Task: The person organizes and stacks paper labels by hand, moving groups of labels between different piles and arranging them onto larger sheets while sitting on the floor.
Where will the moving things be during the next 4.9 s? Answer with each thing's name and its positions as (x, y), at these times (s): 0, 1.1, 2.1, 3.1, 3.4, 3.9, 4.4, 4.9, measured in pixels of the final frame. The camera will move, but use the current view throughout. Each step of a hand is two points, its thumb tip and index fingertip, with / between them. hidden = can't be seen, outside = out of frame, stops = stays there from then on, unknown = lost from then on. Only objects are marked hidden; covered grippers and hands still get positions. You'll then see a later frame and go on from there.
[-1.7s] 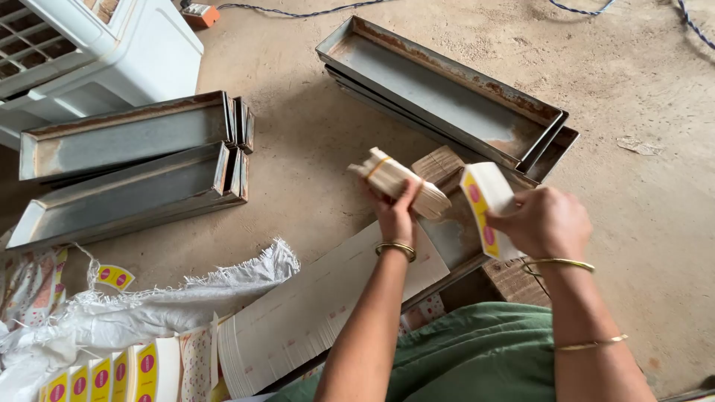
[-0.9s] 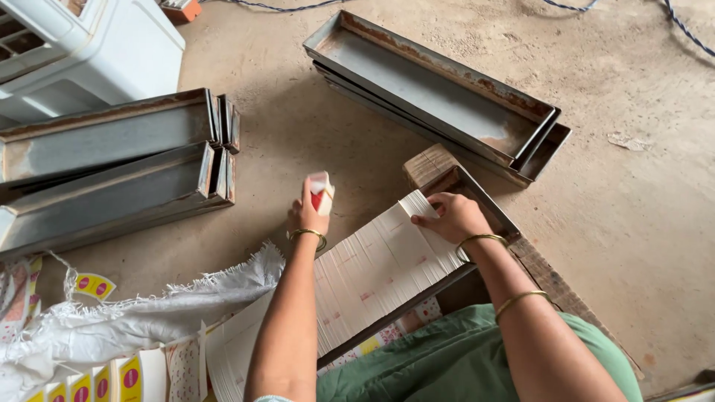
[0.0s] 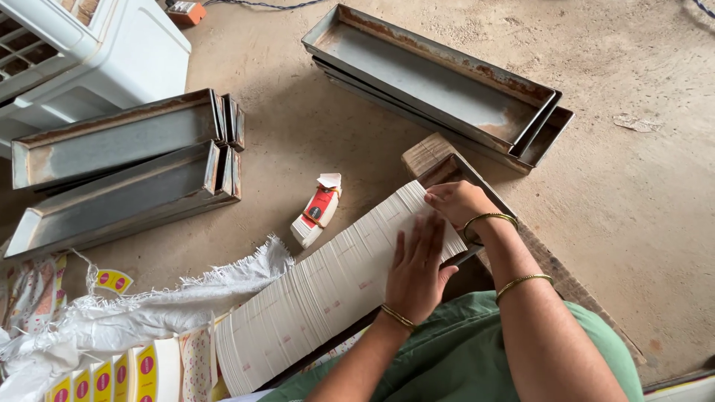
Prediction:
rubber-banded bundle of red and white labels: (317, 210) (317, 210) (317, 210) (318, 193) (329, 139) (459, 145) hidden hidden
left hand: (456, 269)/(439, 220) (473, 247)/(431, 196) (455, 259)/(431, 210) (326, 213)/(303, 184) (354, 149)/(324, 132) (471, 165)/(450, 139) (166, 352)/(138, 352) (121, 380)/(96, 374)
right hand: (423, 196)/(429, 193) (439, 189)/(425, 186) (442, 204)/(422, 183) (436, 206)/(423, 185) (433, 203)/(426, 194) (467, 178)/(473, 187) unknown

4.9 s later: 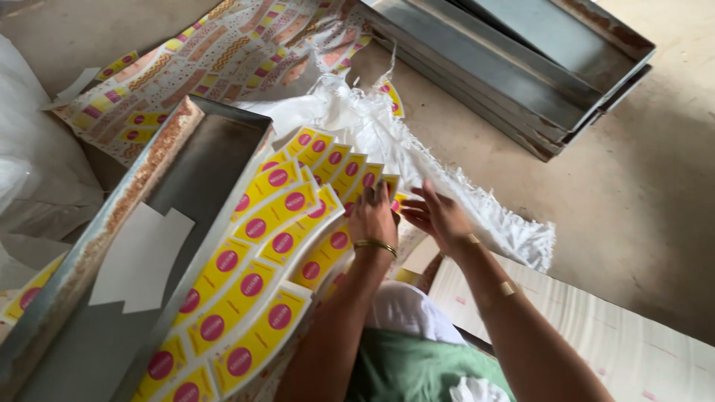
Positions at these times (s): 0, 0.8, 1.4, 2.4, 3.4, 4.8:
left hand: (389, 205)/(384, 183) (361, 99)/(370, 96) (342, 159)/(356, 140) (348, 160)/(352, 149) (340, 154)/(352, 144) (341, 158)/(350, 145)
right hand: (431, 186)/(413, 192) (363, 156)/(374, 163) (364, 140)/(374, 154) (366, 140)/(375, 154) (365, 137)/(366, 146) (371, 138)/(371, 156)

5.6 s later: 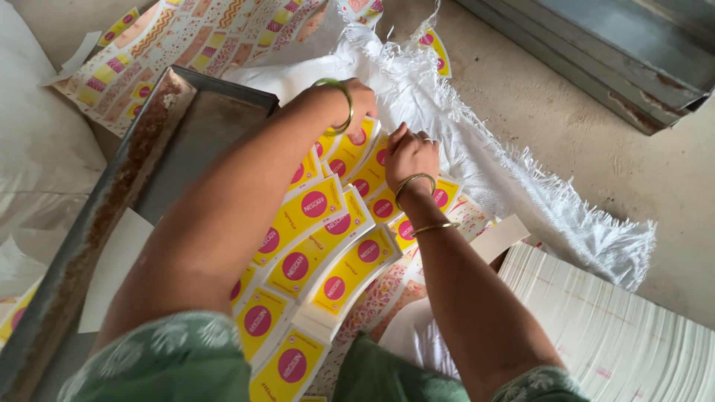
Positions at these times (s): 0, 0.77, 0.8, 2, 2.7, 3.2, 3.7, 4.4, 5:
stack of yellow labels with pink circles: (350, 151) (350, 151) (350, 151) (352, 152) (353, 149) (352, 140) (344, 128) (344, 111) outside
left hand: (358, 145)/(369, 126) (359, 151)/(376, 131) (358, 152)/(375, 132) (361, 144)/(382, 122) (363, 144)/(376, 124) (358, 136)/(375, 119) (266, 224)/(228, 159) (341, 266)/(317, 199) (380, 329)/(372, 272)
right hand: (401, 128)/(399, 150) (393, 123)/(394, 137) (394, 123)/(395, 137) (403, 124)/(400, 145) (389, 120)/(396, 127) (386, 126)/(382, 100) (337, 131)/(345, 124) (365, 96)/(366, 82) (555, 384)/(547, 346)

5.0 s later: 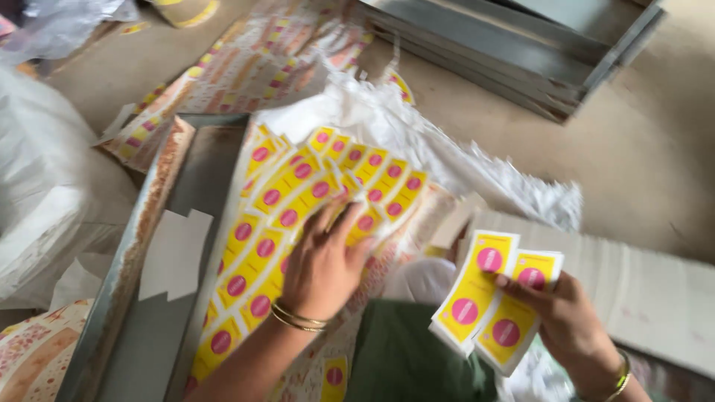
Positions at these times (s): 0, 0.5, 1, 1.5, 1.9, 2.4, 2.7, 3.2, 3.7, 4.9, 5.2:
stack of yellow labels with pink circles: (495, 299) (526, 377) (564, 398) (548, 396) outside (532, 391) (510, 348) (433, 360) (444, 375) outside (473, 373)
left hand: (373, 246)/(362, 206) (510, 351)/(499, 345) outside/(540, 375) (542, 370)/(532, 353) (552, 378)/(530, 363) (539, 361)/(530, 347) (511, 342)/(482, 312) (417, 372)/(415, 329) (369, 386)/(381, 334) (473, 346)/(462, 319) (461, 332)/(455, 305)
right hand: (509, 279)/(502, 260) (555, 349)/(546, 342) (557, 398)/(567, 389) (582, 376)/(567, 358) (588, 381)/(581, 362) (558, 355)/(539, 342) (535, 356)/(506, 329) (446, 383)/(440, 334) (443, 397)/(451, 352) outside/(511, 326) outside/(476, 326)

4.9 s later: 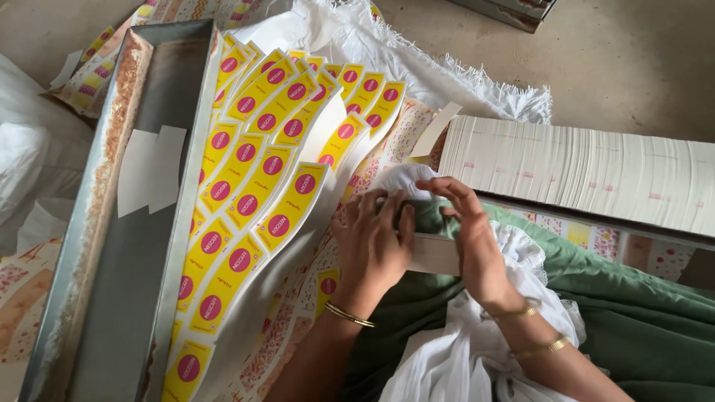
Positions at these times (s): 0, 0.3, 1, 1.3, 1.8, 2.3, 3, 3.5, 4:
stack of yellow labels with pink circles: (425, 252) (412, 236) (398, 223) (400, 220) (405, 222) (410, 222) (402, 215) (404, 211) outside
left hand: (409, 212)/(400, 192) (399, 203)/(393, 180) (374, 226)/(370, 183) (335, 230)/(353, 196) (344, 225)/(355, 188) (413, 184)/(402, 165) (346, 210)/(370, 175) (392, 229)/(388, 188) outside
right hand: (481, 223)/(439, 179) (397, 273)/(410, 191) (396, 239)/(413, 205) (400, 239)/(414, 202) (400, 238)/(411, 201) (400, 239)/(419, 202) (393, 232)/(424, 201) (415, 235)/(423, 193) outside

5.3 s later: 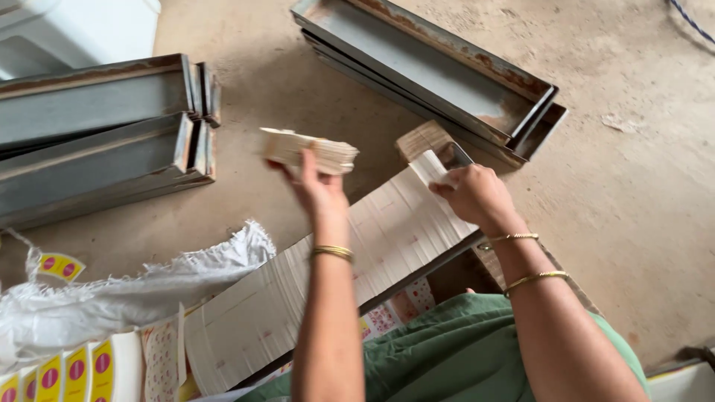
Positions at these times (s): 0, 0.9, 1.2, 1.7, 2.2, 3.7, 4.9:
rubber-banded bundle of red and white labels: (311, 152) (298, 189) stops
left hand: (309, 154)/(271, 157) (451, 214)/(409, 162) (454, 234)/(429, 182) (455, 249)/(428, 195) (434, 243)/(435, 201) (80, 332)/(82, 332) outside
right hand: (435, 192)/(454, 185) (445, 173)/(434, 165) (444, 177)/(427, 166) (432, 172)/(421, 165) (430, 176)/(422, 163) unknown

